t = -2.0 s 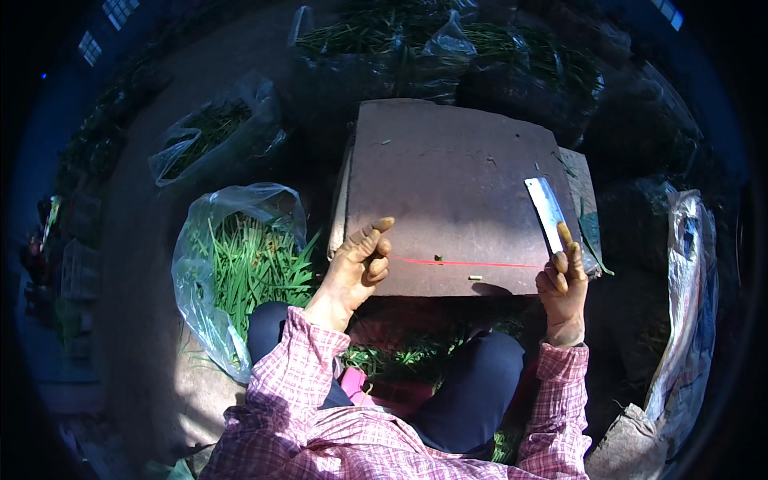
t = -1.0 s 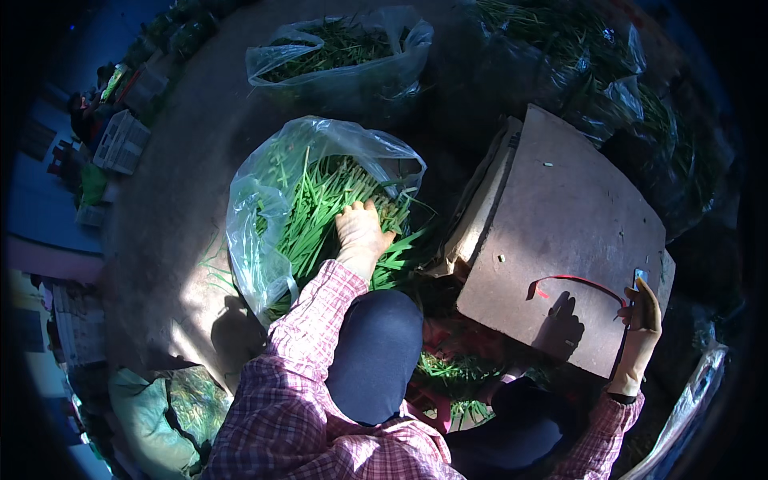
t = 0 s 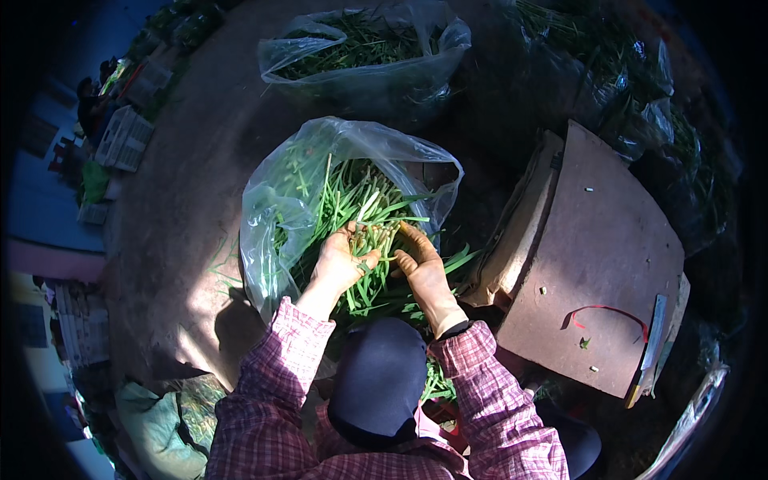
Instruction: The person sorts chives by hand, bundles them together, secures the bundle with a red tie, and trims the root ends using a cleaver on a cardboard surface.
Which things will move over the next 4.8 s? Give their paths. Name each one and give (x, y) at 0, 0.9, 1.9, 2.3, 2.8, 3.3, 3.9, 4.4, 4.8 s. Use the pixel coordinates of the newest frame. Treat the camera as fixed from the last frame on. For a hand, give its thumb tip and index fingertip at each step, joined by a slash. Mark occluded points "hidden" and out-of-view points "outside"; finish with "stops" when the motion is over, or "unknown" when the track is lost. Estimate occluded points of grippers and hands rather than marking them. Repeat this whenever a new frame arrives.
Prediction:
bunch of green chives: (366, 252) (355, 263) (316, 265) (384, 268) (588, 266) (490, 314) (662, 191) (595, 145) (445, 246)
left hand: (379, 254)/(373, 229) (361, 258)/(357, 244) (322, 234)/(311, 211) (341, 243)/(371, 255) (353, 318)/(411, 307) (493, 352)/(511, 316) (636, 233)/(637, 221) (620, 212)/(613, 178) (460, 238)/(474, 209)
right hand: (394, 251)/(400, 226) (367, 245)/(368, 238) (338, 269)/(362, 192) (381, 256)/(386, 231) (630, 255)/(645, 227) (487, 451)/(493, 428) (642, 252)/(642, 210) (598, 303)/(615, 288) (548, 392)/(553, 382)

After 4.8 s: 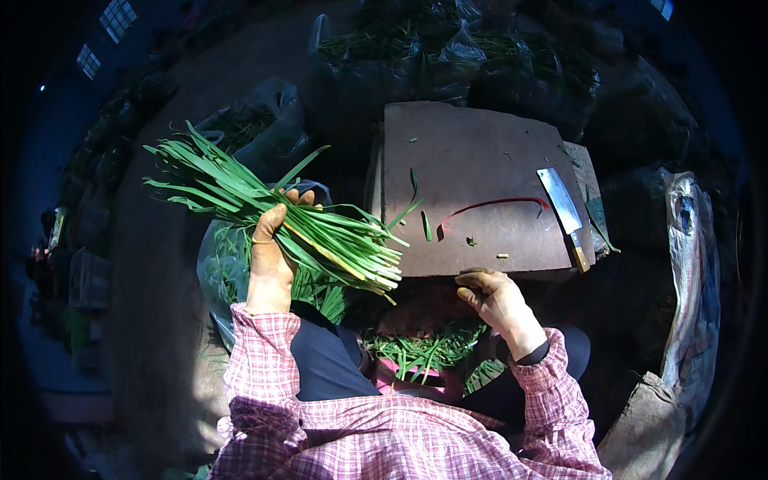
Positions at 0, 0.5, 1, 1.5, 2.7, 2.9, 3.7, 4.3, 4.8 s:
bunch of green chives: (278, 216) (295, 250) (298, 239) (294, 240) (312, 264) (307, 263) (314, 280) (305, 274) (325, 280)
left hand: (281, 207)/(285, 191) (289, 238)/(289, 218) (311, 233)/(311, 221) (300, 221)/(303, 214) (311, 246)/(310, 235) (318, 254)/(317, 240) (309, 263)/(311, 255) (299, 254)/(300, 246) (330, 263)/(323, 254)
right hand: (459, 291)/(459, 282) (433, 286)/(433, 285) (417, 302)/(428, 295) (428, 287)/(431, 289) (405, 297)/(409, 288) (416, 297)/(419, 300) (448, 281)/(457, 284) (469, 284)/(460, 291) (396, 323)/(400, 337)

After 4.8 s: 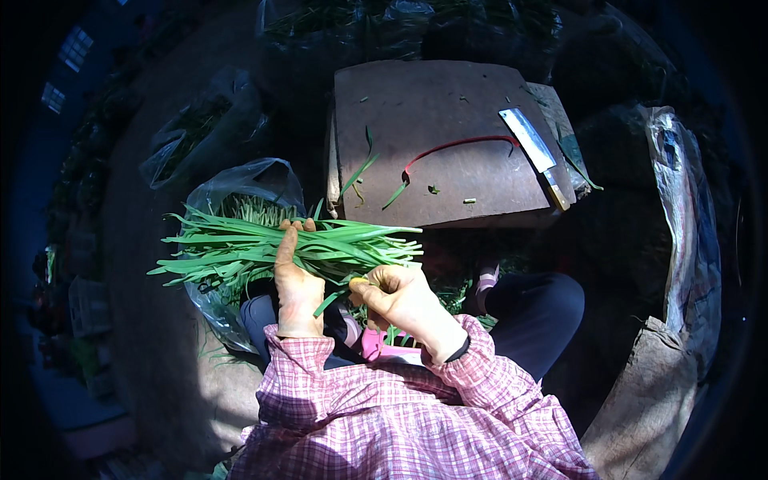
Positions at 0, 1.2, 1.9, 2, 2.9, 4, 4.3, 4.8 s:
bunch of green chives: (290, 247) (307, 241) (306, 231) (304, 230) (296, 235) (294, 228) (294, 228) (267, 229)
left hand: (293, 229)/(287, 221) (299, 219)/(294, 211) (328, 222)/(325, 210) (329, 222)/(325, 211) (320, 218)/(311, 208) (325, 216)/(318, 202) (323, 212)/(324, 200) (328, 218)/(323, 207)
right hand: (361, 281)/(370, 296) (452, 269)/(442, 280) (447, 232)/(447, 237) (451, 230)/(452, 237) (358, 283)/(356, 288) (378, 247)/(380, 260) (363, 261)/(366, 271) (426, 237)/(439, 236)

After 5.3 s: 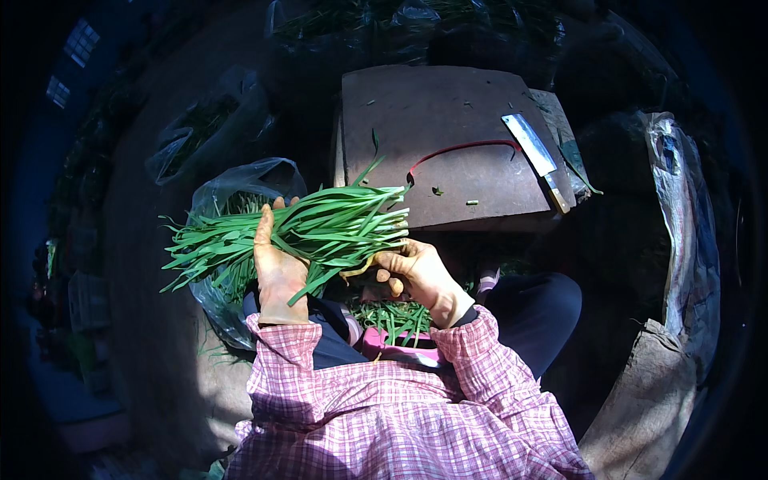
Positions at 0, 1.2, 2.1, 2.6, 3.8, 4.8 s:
bunch of green chives: (294, 234) (288, 256) (264, 275) (266, 263) (293, 245) (273, 244)
left hand: (263, 207)/(275, 200) (232, 230)/(237, 222) (216, 241)/(220, 245) (216, 241)/(221, 240) (258, 223)/(267, 221) (238, 232)/(244, 228)
right hand: (387, 249)/(382, 246) (376, 292)/(360, 245) (358, 288)/(351, 282) (373, 285)/(376, 278) (381, 263)/(388, 236) (408, 248)/(405, 234)

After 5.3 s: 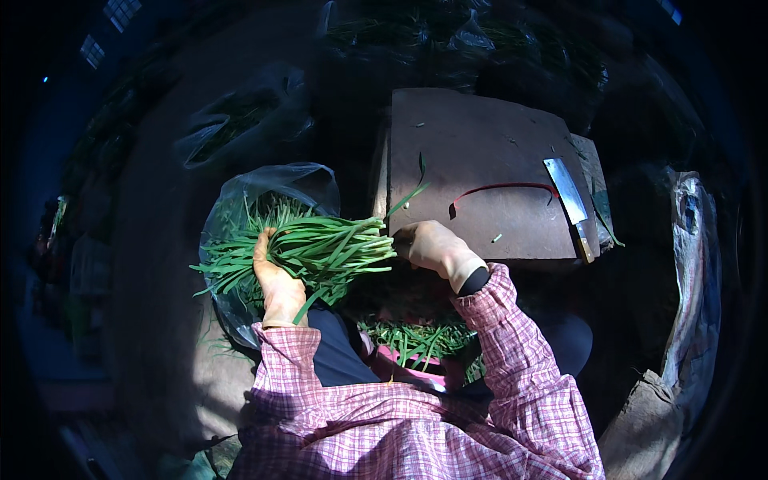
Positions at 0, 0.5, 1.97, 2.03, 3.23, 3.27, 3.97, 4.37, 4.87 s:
bunch of green chives: (300, 248) (295, 243) (330, 204) (342, 204) (324, 205) (322, 204) (329, 204) (327, 205) (335, 206)
left hand: (264, 229)/(273, 226) (300, 220)/(307, 221) (344, 221)/(385, 201) (365, 219)/(391, 204) (363, 215)/(365, 209) (361, 216)/(363, 210) (377, 219)/(377, 216) (375, 219)/(371, 214) (381, 223)/(383, 222)
right hand: (411, 236)/(408, 220) (386, 305)/(387, 249) (381, 242)/(378, 268) (397, 240)/(395, 260) (442, 318)/(442, 308) (433, 306)/(431, 291) (415, 269)/(415, 263) (423, 280)/(407, 268) (415, 270)/(415, 258)

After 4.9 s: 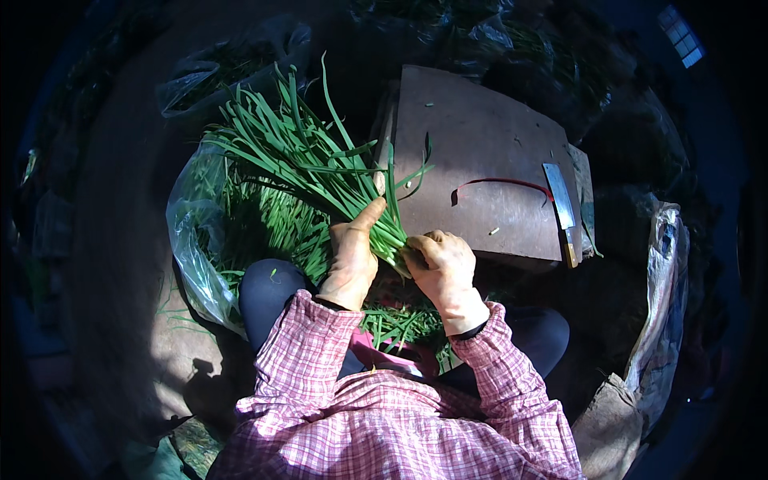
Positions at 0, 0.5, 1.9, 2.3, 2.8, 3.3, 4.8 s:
red tie strip: (503, 180) (503, 180) (503, 180) (503, 180) (503, 180) (503, 180) (504, 200)
bunch of green chives: (329, 178) (320, 177) (324, 180) (315, 179) (309, 178) (436, 146) (479, 158)
left hand: (378, 201)/(378, 201) (377, 200)/(365, 198) (370, 194)/(366, 190) (355, 194)/(360, 189) (348, 193)/(354, 189) (456, 247)/(465, 243) (430, 178)/(431, 170)
right hand: (409, 254)/(412, 242) (408, 254)/(413, 244) (402, 267)/(405, 256) (401, 277)/(394, 284) (430, 290)/(430, 287) (444, 281)/(445, 263) (481, 204)/(476, 219)

